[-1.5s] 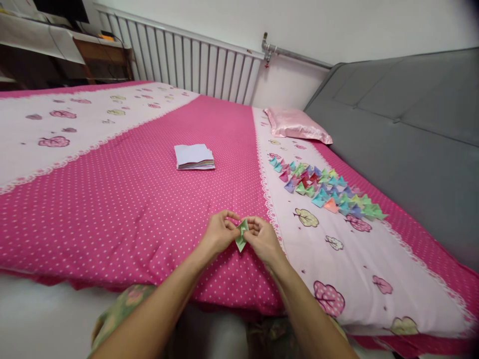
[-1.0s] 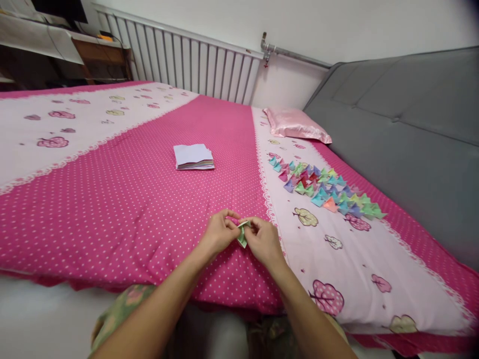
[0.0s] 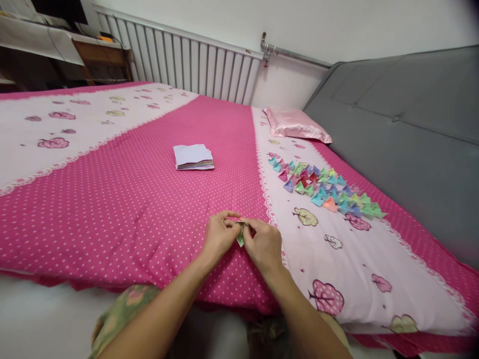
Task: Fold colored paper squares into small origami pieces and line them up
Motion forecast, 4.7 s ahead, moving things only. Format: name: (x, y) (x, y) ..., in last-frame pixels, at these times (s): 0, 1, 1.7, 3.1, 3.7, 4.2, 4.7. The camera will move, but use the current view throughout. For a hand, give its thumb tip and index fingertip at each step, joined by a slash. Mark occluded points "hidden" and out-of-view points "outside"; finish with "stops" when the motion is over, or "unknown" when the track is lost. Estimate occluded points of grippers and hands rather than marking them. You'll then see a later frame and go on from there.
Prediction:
light green origami piece: (241, 235) (243, 229) (245, 226) (245, 221) (238, 220) stops
left hand: (241, 227)/(240, 218) (241, 223)/(241, 213) (243, 220)/(243, 210) (243, 222)/(244, 220) (229, 208)/(237, 213) stops
right hand: (247, 225)/(239, 221) (245, 225)/(241, 215) (238, 235)/(239, 219) (250, 218)/(245, 214) (251, 214)/(245, 211) (256, 221)/(245, 210) (259, 221)/(248, 211)

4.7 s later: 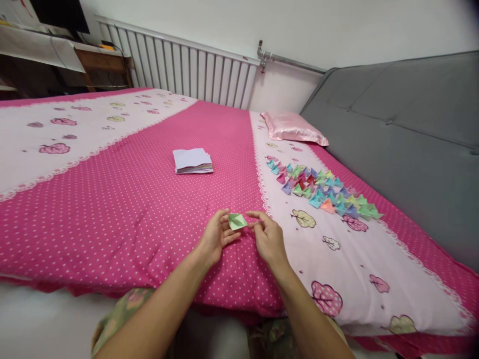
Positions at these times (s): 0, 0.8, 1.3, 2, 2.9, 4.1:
light green origami piece: (237, 221) (240, 224) (239, 223) (236, 219) (271, 202) (306, 193)
left hand: (229, 211)/(238, 216) (234, 213)/(242, 220) (234, 212)/(243, 220) (231, 211)/(237, 216) (230, 209)/(231, 210) (233, 207)/(230, 209)
right hand: (257, 223)/(246, 214) (254, 234)/(238, 220) (252, 232)/(240, 220) (246, 228)/(242, 225) (280, 212)/(275, 209) (312, 197)/(309, 195)

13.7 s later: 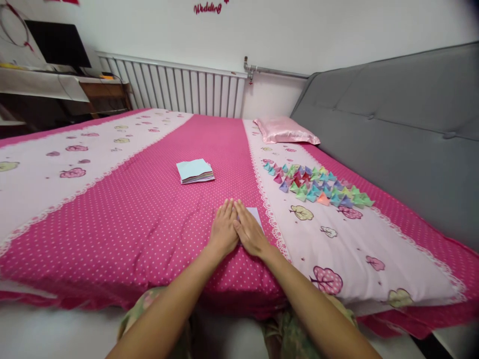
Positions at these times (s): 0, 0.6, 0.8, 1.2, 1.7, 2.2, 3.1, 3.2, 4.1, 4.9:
left hand: (239, 221)/(237, 204) (239, 226)/(236, 211) (238, 224)/(234, 210) (234, 219)/(224, 208) (225, 209)/(223, 208) (230, 207)/(227, 206) (234, 213)/(233, 209) (232, 214)/(232, 209) (236, 222)/(238, 220) (234, 216)/(238, 217)

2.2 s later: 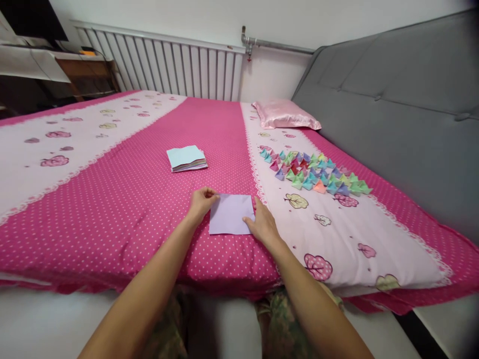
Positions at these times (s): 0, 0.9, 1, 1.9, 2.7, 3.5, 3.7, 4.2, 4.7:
lavender paper square: (231, 214) (227, 207) (227, 208) (232, 218) (231, 205) (238, 199) (236, 198) stops
left hand: (221, 196)/(217, 196) (223, 204)/(223, 199) (220, 204)/(221, 199) (225, 213)/(227, 211) (223, 207)/(227, 208) (234, 207)/(233, 200) (230, 204)/(230, 201) (226, 200)/(227, 200) (209, 190)/(220, 193)
right hand: (246, 217)/(257, 196) (254, 204)/(242, 199) (255, 213)/(241, 203) (244, 228)/(237, 215) (245, 215)/(241, 212) (245, 206)/(246, 210) (245, 206)/(245, 211) (249, 205)/(261, 194) (254, 201)/(254, 197)

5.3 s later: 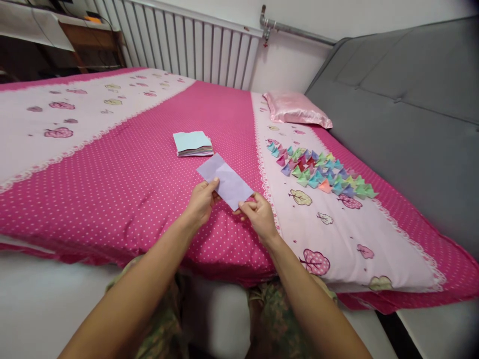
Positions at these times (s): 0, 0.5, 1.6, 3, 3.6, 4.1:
lavender paper square: (226, 182) (232, 201) (246, 192) (243, 203) (243, 208) (242, 210)
left hand: (220, 180)/(225, 180) (228, 195)/(232, 194) (245, 204)/(250, 206) (241, 196)/(238, 206) (242, 197)/(242, 204) (242, 201)/(242, 195)
right hand: (239, 203)/(242, 195) (244, 209)/(236, 196) (245, 200)/(241, 201) (251, 197)/(250, 196) (248, 198)/(247, 201) (247, 200)/(246, 190)

